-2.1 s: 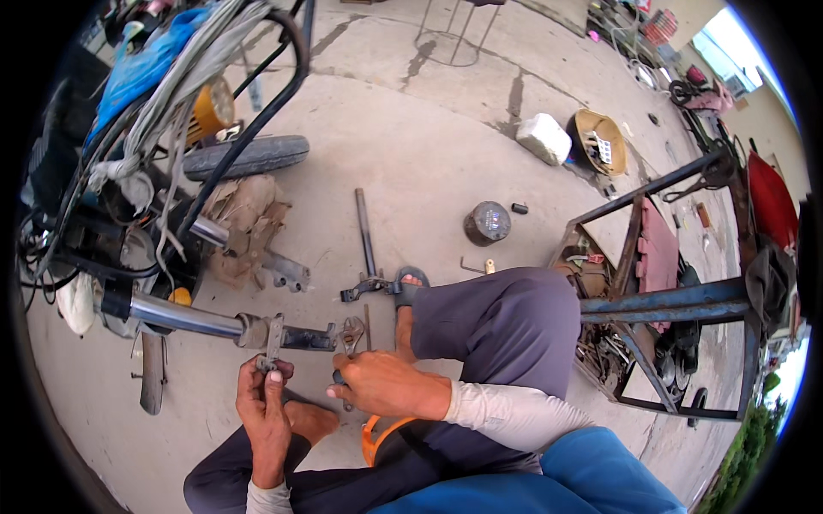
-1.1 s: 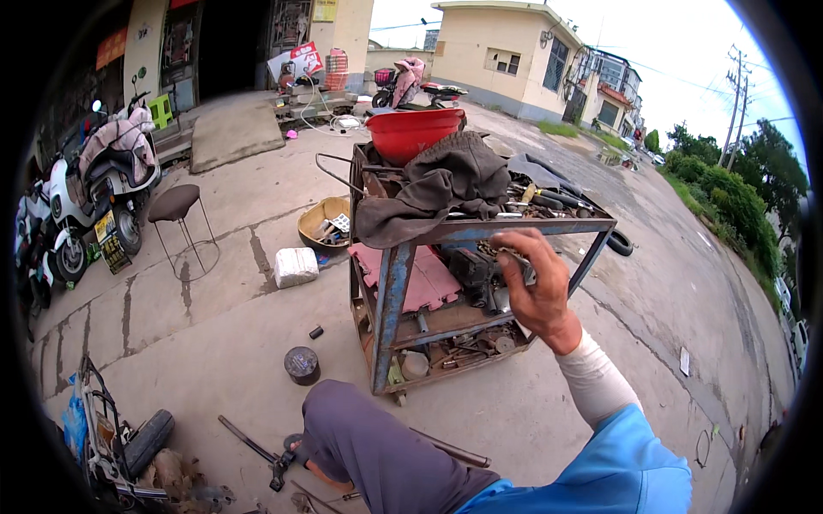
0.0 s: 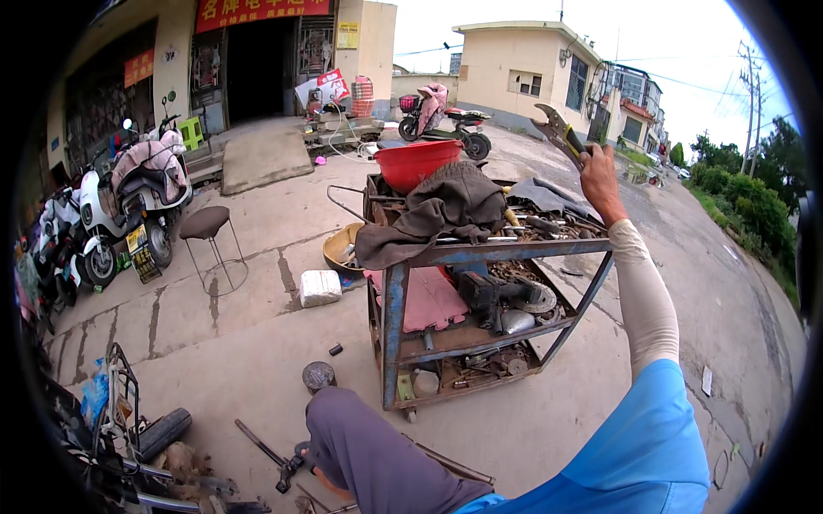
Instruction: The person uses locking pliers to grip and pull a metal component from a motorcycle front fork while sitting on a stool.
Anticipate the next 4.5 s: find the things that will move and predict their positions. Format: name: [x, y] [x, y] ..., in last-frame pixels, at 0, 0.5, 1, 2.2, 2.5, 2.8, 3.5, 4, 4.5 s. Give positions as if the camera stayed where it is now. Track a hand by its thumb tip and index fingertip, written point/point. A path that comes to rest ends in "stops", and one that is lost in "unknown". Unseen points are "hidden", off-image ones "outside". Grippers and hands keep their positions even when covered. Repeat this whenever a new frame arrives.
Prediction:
locking pliers with yellow and black handle: [566, 136] [323, 306] [245, 476] [262, 478] [267, 480] [275, 477] [264, 486] [264, 495] [277, 496]
right hand: [582, 153]/[586, 152] [314, 339]/[293, 322] [244, 512]/[236, 498] [261, 510]/[243, 486] [269, 504]/[252, 483] [275, 501]/[255, 479] [269, 513]/[249, 490] outside/[257, 502] outside/[271, 512]

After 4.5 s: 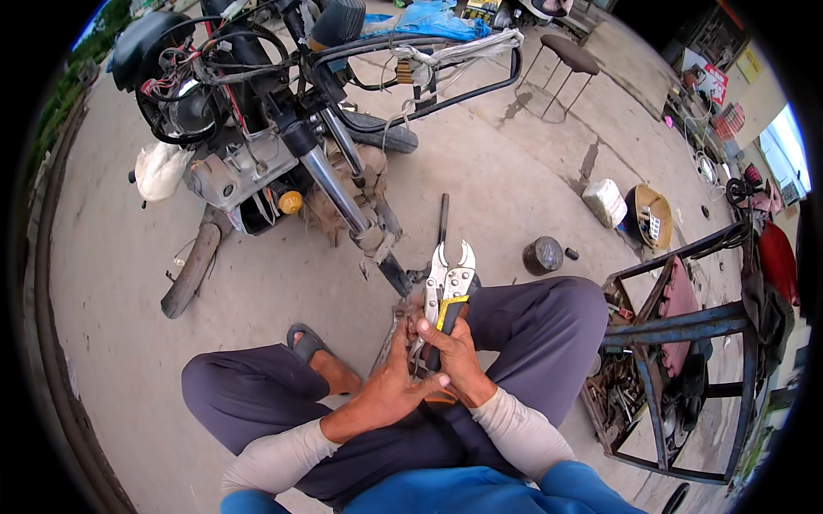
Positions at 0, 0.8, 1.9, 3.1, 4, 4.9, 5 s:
locking pliers with yellow and black handle: [445, 301] [473, 289] [472, 287] [366, 320] [352, 313] stops
left hand: [445, 377]/[405, 321] [438, 368]/[432, 383] [426, 359]/[429, 391] [376, 325]/[379, 325] [354, 312]/[363, 328] [361, 318]/[368, 323] [368, 322]/[373, 324]
right hand: [421, 320]/[413, 300] [447, 298]/[444, 277] [441, 312]/[438, 273] [364, 364]/[390, 308] [335, 392]/[379, 315] [333, 389]/[376, 314] [332, 386]/[377, 314]

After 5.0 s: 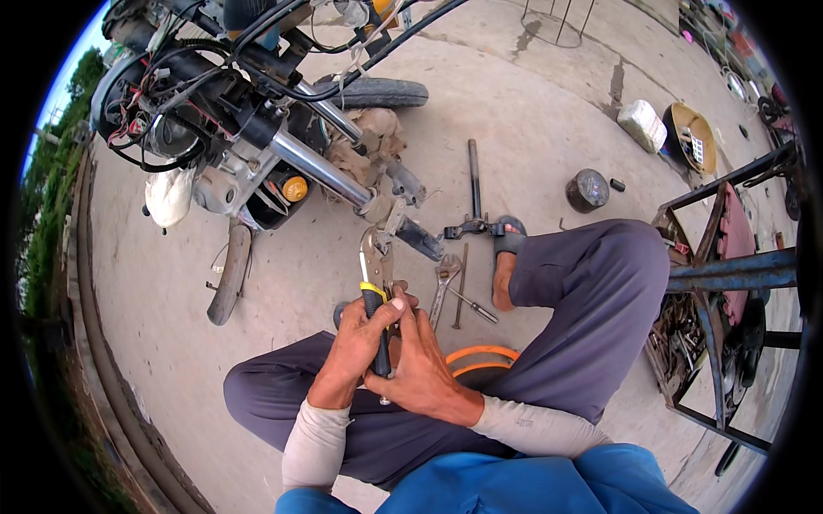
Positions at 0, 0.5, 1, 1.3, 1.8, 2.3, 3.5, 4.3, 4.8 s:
left hand: [396, 300]/[406, 298] [395, 298]/[400, 300] [406, 302]/[413, 296] [407, 303]/[413, 297] [407, 303]/[413, 298] [413, 305]/[417, 298] [409, 315]/[409, 297] stops
right hand: [370, 372]/[406, 289] [372, 381]/[415, 295] [376, 381]/[408, 296] [379, 379]/[410, 292] [381, 379]/[413, 292] [385, 382]/[427, 294] [385, 384]/[423, 295] [371, 388]/[413, 299] [368, 407]/[423, 314]

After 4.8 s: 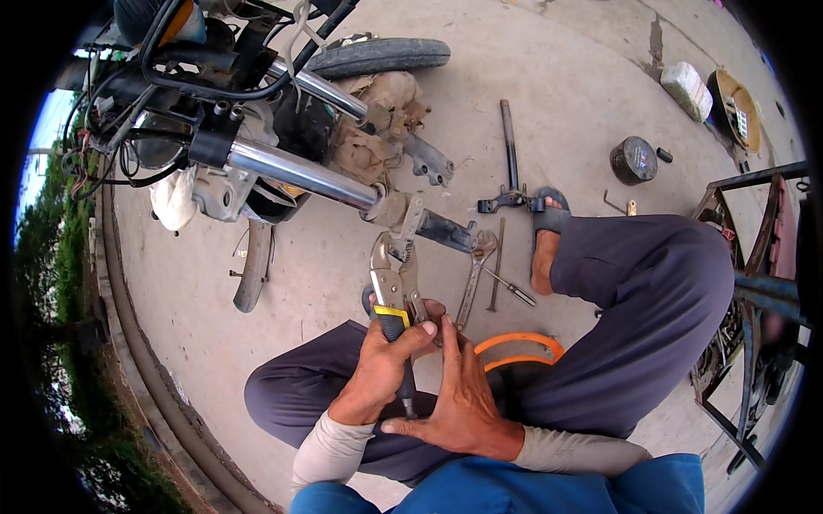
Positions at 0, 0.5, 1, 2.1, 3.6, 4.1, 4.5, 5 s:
locking pliers with yellow and black handle: [399, 308] [397, 306] [397, 305] [484, 240] [475, 220] stops
left hand: [429, 325]/[435, 307] [429, 319]/[432, 298] [434, 329]/[434, 297] [530, 269]/[491, 247] [529, 215]/[505, 227] [530, 226]/[510, 235] [532, 216]/[507, 230] [515, 216]/[497, 221]
right hand: [392, 416]/[452, 317] [399, 392]/[456, 309] [408, 390]/[447, 306] [552, 327]/[520, 254] [552, 286]/[504, 245] [544, 292]/[509, 257] [551, 285]/[522, 256] [557, 284]/[509, 244]

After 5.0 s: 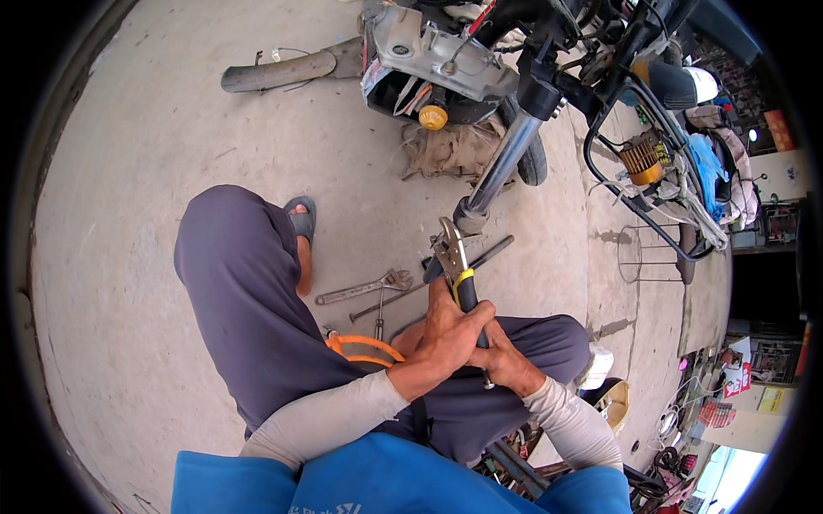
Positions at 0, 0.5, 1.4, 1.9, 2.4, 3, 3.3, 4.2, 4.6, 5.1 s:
locking pliers with yellow and black handle: [459, 276] [459, 279] [460, 281] [465, 326] [419, 306] [402, 299] [399, 303] [392, 294] stops
left hand: [484, 303]/[466, 291] [489, 300]/[465, 292] [449, 305]/[450, 295] [461, 340]/[470, 327] [423, 313]/[446, 290] [403, 302]/[420, 282] [416, 314]/[421, 289] [398, 297]/[408, 262] [421, 318]/[428, 270] [417, 320]/[430, 281]
right hand: [451, 359]/[451, 308] [456, 345]/[448, 314] [453, 319]/[462, 296] [456, 369]/[465, 350] [475, 373]/[479, 359] [496, 351]/[476, 380] [486, 357]/[475, 365] [464, 357]/[476, 347] [474, 350]/[479, 360] [468, 354]/[472, 354]

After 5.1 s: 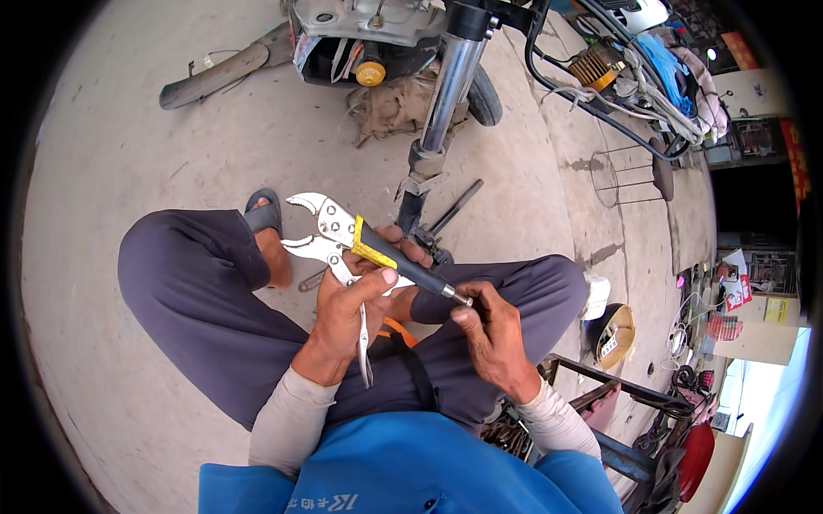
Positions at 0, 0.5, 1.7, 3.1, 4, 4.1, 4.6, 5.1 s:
locking pliers with yellow and black handle: [363, 251] [366, 250] [373, 254] [458, 246] [452, 225] [451, 224] [445, 219] [445, 227]
left hand: [393, 276]/[399, 233] [398, 280]/[402, 234] [405, 285]/[413, 243] [476, 249]/[472, 253] [479, 237]/[466, 218] [478, 235]/[468, 220] [470, 232]/[462, 211] [475, 237]/[453, 226]
right hand: [457, 302]/[462, 302] [459, 303]/[459, 307] [476, 290]/[455, 325] [469, 318]/[466, 275] [459, 294]/[460, 256] [458, 294]/[460, 254] [449, 297]/[459, 240] [448, 308]/[445, 281]

